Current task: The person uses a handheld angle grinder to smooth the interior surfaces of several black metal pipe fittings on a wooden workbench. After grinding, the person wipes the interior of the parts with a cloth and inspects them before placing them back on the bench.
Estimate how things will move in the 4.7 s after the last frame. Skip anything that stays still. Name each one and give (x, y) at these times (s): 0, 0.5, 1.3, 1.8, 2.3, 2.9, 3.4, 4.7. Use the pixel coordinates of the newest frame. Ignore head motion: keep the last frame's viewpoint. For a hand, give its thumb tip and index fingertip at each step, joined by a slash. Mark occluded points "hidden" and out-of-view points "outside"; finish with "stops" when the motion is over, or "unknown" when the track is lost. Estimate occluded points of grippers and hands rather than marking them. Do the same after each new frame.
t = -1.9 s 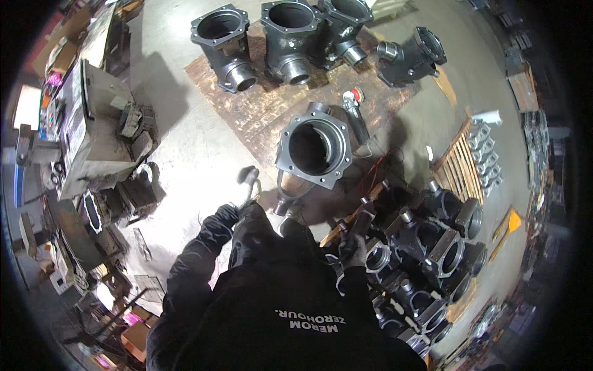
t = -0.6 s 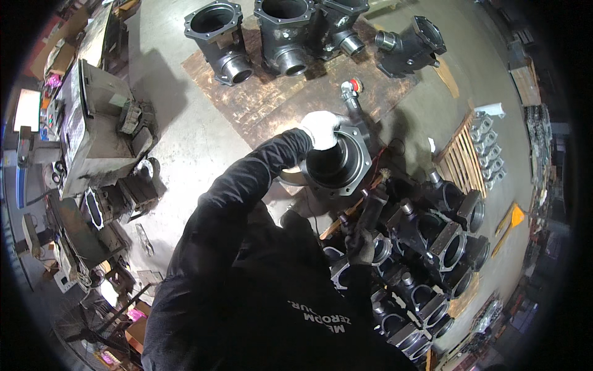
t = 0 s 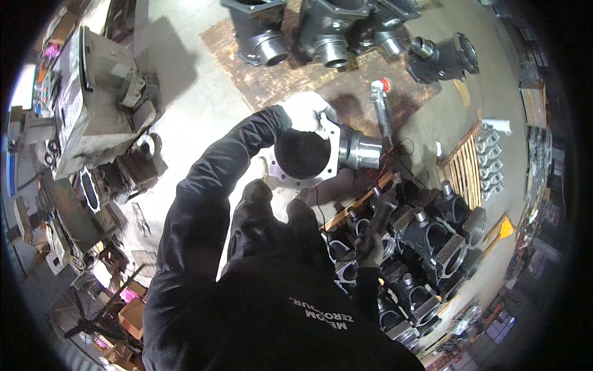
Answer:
black metal flanged pipe fitting: (317, 152) (308, 150) (328, 160) (339, 134) (313, 118) (323, 113) (323, 113) (333, 117)
black straight handheld grinder: (381, 214) (391, 179) (400, 146) (398, 171) (395, 160) (387, 198) (301, 242) (280, 220)
left hand: (323, 134)/(332, 121) (317, 137)/(326, 126) (342, 144)/(350, 131) (345, 127)/(361, 118) (331, 112)/(346, 100) (280, 98)/(281, 79) (356, 130)/(375, 128) (366, 139)/(374, 137)
right hand: (375, 232)/(370, 228) (399, 182)/(390, 176) (404, 152)/(395, 151) (403, 173)/(393, 166) (400, 164)/(390, 156) (386, 203)/(380, 195) (288, 245)/(287, 236) (262, 219)/(265, 210)

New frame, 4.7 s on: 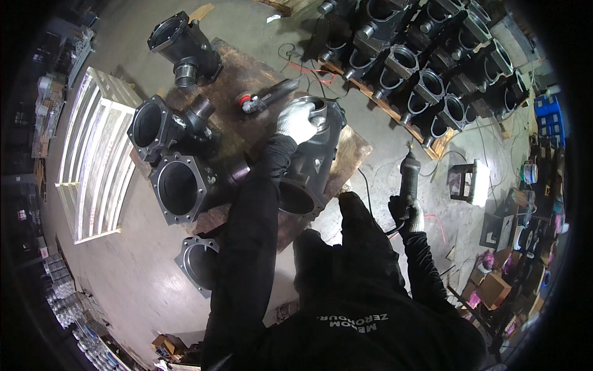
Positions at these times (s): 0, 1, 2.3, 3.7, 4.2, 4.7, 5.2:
black metal flanged pipe fitting: (309, 158) (315, 167) (295, 159) stops
black straight handheld grinder: (409, 181) (404, 226) (337, 248) (331, 207) (325, 192) (325, 195) (325, 197)
left hand: (318, 117)/(312, 109) (299, 111)/(285, 109) (333, 237)/(338, 232) (316, 199)/(339, 196) (307, 182)/(329, 176) (312, 185)/(331, 180) (313, 189)/(331, 186)
right hand: (411, 199)/(402, 196) (395, 248)/(388, 243) (334, 290)/(355, 254) (324, 222)/(325, 200) (316, 206)/(321, 189) (318, 214)/(323, 186) (321, 215)/(327, 188)

